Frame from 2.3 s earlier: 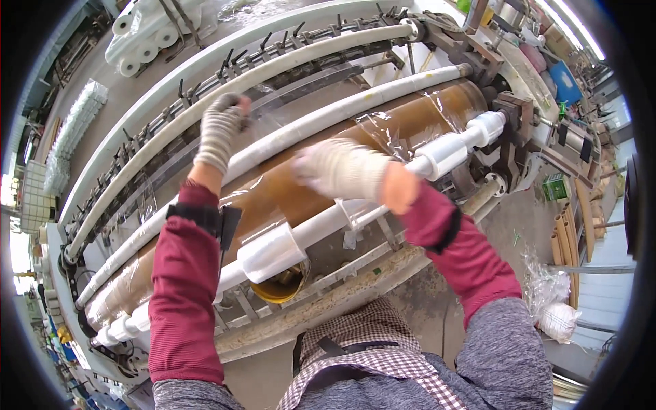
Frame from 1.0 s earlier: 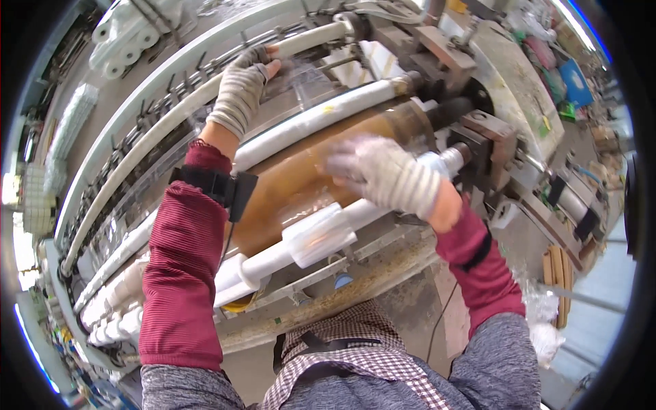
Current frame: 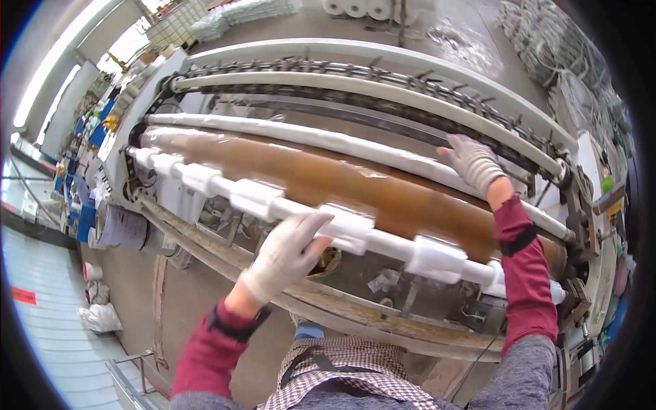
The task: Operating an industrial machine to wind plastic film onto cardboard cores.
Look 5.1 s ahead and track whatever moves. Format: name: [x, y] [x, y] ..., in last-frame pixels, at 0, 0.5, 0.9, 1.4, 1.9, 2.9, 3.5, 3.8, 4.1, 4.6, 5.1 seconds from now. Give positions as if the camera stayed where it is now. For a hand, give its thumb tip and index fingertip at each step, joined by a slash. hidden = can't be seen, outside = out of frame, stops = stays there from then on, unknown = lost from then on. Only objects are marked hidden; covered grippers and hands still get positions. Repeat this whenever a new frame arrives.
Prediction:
thin dark cutting blade: hidden hidden [105, 142] [105, 142] [112, 145] [87, 174] [61, 212] [52, 218] [61, 229] [77, 226] [88, 235]
left hand: [330, 237]/[334, 215] [171, 334]/[171, 329] [141, 283]/[143, 280] [106, 239]/[108, 236] [100, 180]/[99, 178] [59, 161]/[53, 157] unknown
right hand: [441, 153]/[453, 143] [327, 117]/[346, 116] [316, 113]/[330, 104] [111, 150]/[115, 148] [118, 149]/[122, 141] [92, 180]/[93, 177] [68, 217]/[74, 215] [59, 221]/[65, 219] [67, 230]/[71, 229] [86, 232]/[85, 227] [95, 243]/[96, 239]

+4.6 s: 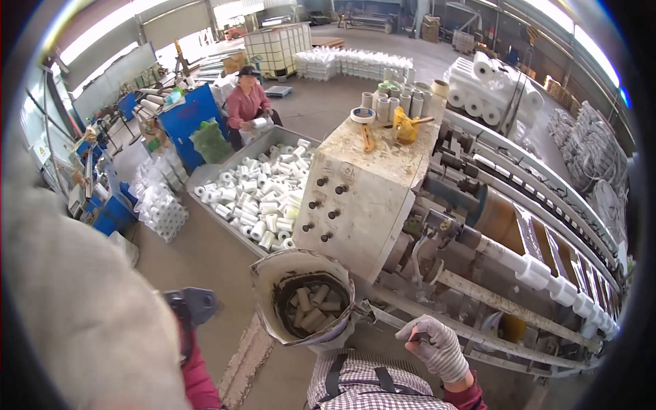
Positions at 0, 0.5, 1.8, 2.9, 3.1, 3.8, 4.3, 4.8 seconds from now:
thin dark cutting blade: [418, 337] [445, 353] [547, 240] [598, 274] [580, 286] [613, 299] hidden hidden
small roll of clear film: [582, 305] [582, 305] [582, 305] [582, 305] [581, 309] [572, 310] [562, 304] [562, 304]
left hand: [121, 349]/[23, 170] [278, 91]/[235, 57] [537, 274]/[543, 268] [574, 314]/[577, 304] [585, 321]/[588, 308] [593, 316]/[593, 308] unknown
right hand: [407, 347]/[418, 336] [430, 365]/[439, 356] [548, 248]/[544, 243] [595, 278]/[592, 276] [578, 295]/[574, 293] [612, 304]/[610, 301] [610, 314]/[608, 313] unknown

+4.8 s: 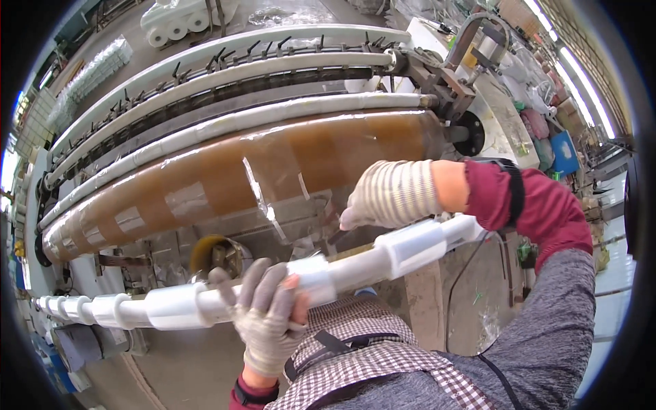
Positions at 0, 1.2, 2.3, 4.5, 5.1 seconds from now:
thin dark cutting blade: [337, 235] [397, 271] [40, 331] [25, 281] [25, 281]
long metal winding shaft: [136, 311] [136, 311] [136, 311] [70, 377] hidden
small roll of clear film: [46, 304] [46, 304] [46, 304] [68, 374] [67, 373]
small roll of clear film: [58, 306] [58, 306] [58, 306] [64, 376] hidden
small roll of clear film: [79, 309] [79, 309] [79, 309] [107, 383] [116, 379]
small roll of clear film: [112, 311] [112, 311] [112, 311] [151, 388] [156, 379]
small roll of clear film: [177, 305] [177, 305] [177, 305] [188, 391] [193, 390]
small roll of clear film: [302, 284] [299, 373] stops
short cardboard spacer tube: [44, 304] [44, 304] [44, 304] [69, 373] [22, 258]
left hand: [309, 294]/[300, 278] [359, 351]/[359, 333] [78, 384]/[77, 381] unknown
right hand: [365, 220]/[358, 220] [427, 248]/[422, 245] [45, 339]/[46, 337] [73, 376]/[75, 369] [63, 360]/[66, 351]

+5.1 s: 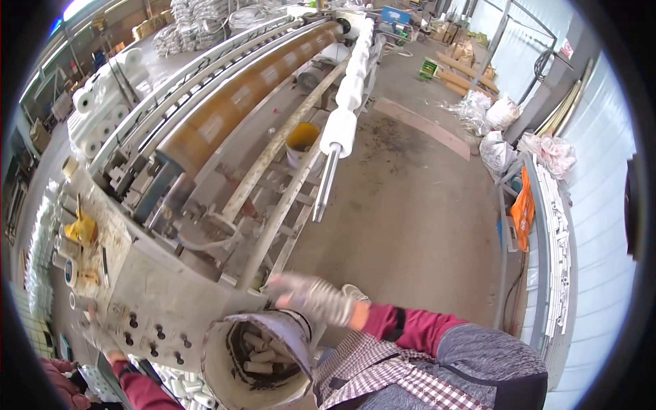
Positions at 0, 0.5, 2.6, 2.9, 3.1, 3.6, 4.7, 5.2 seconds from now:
long metal winding shaft: [351, 90] [356, 66] [376, 55] [363, 60] [354, 53] [339, 91] stops
small roll of clear film: [338, 133] [337, 157] hidden hidden hidden hidden hidden hidden
small roll of clear film: [357, 70] [357, 70] [357, 70] [366, 80] [359, 105] [275, 388] hidden hidden
small roll of clear film: [361, 54] [361, 54] [361, 54] [370, 60] [366, 76] [308, 270] hidden hidden
short cardboard spacer tube: hidden hidden [364, 68] [369, 75] [365, 99] [292, 329] hidden hidden
short cardboard spacer tube: hidden hidden hidden hidden [368, 61] [325, 210] hidden hidden
left hand: [90, 309]/[79, 310] [306, 251]/[272, 241] [302, 210]/[300, 217] [298, 218]/[290, 223] [309, 194]/[294, 202] [266, 392]/[243, 375] [238, 305]/[219, 286] [291, 213]/[295, 217]
right hand: [284, 302]/[273, 281] [370, 71]/[354, 79] [388, 53]/[382, 58] [373, 43]/[371, 46] [367, 58]/[358, 67] [317, 220]/[302, 225] [278, 354]/[254, 339] [376, 112]/[371, 115]

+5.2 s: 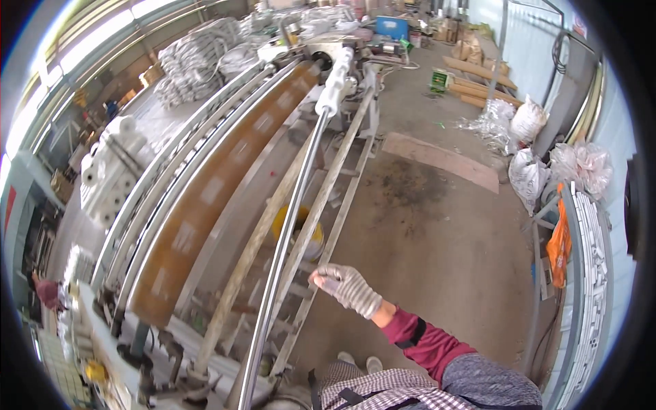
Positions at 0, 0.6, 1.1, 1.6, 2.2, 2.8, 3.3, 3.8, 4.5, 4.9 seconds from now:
long metal winding shaft: [305, 169] [305, 169] [349, 187] [319, 171] [299, 267] [299, 267] [299, 267] [299, 267] [299, 267] [265, 276]
small roll of clear film: [329, 101] [329, 101] [353, 162] [280, 287] [262, 397] outside outside outside hidden hidden
small roll of clear film: [337, 79] [337, 79] [357, 113] [313, 211] [265, 317] outside outside hidden hidden hidden
small roll of clear film: [342, 65] [342, 65] [356, 80] [328, 143] [287, 232] [287, 232] [287, 232] [287, 232] [287, 232] [297, 226]
small roll of clear film: [346, 54] [346, 54] [351, 60] [333, 104] [309, 159] [309, 159] [309, 159] [309, 159] [309, 159] [298, 162]
short cardboard spacer tube: hidden [333, 96] [362, 146] [301, 271] [267, 355] outside hidden hidden hidden hidden
short cardboard spacer tube: hidden hidden [358, 95] [324, 178] [278, 265] outside outside hidden hidden hidden
short cardboard spacer tube: hidden hidden hidden [330, 116] [277, 221] [277, 221] [277, 221] [277, 221] [277, 221] [288, 193]
left hand: outside [198, 315]/[204, 316] [262, 349]/[274, 349] [251, 344]/[247, 330] outside/[237, 406] outside unknown
right hand: [317, 281]/[313, 280] [359, 77]/[357, 78] [351, 52]/[348, 53] [341, 108]/[333, 112] [270, 267]/[258, 277] outside outside unknown

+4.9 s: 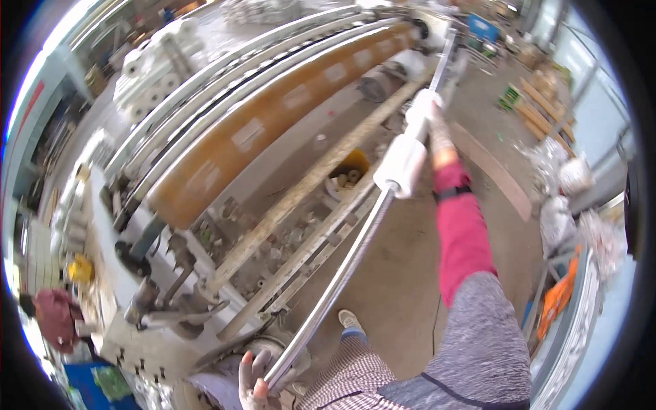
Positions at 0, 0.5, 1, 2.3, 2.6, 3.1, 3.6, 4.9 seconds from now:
long metal winding shaft: [384, 200] [374, 247] stops
small roll of clear film: [401, 166] outside outside outside [181, 403] hidden hidden hidden
small roll of clear film: [423, 109] [294, 364] outside [199, 405] [190, 396] hidden hidden hidden
small roll of clear film: hidden hidden hidden [192, 339] [192, 339] [197, 335] [172, 355] hidden
short cardboard spacer tube: [415, 131] outside hidden hidden hidden hidden hidden hidden
left hand: [264, 379]/[257, 353] outside/[226, 406] outside outside/[193, 409] [182, 404]/[189, 401] [166, 392]/[170, 392] [179, 401]/[183, 401] outside
right hand: [434, 104]/[420, 106] [304, 380]/[278, 352] outside [194, 409]/[201, 404] [185, 402]/[193, 396] [195, 339]/[211, 342] [176, 355]/[184, 351] outside

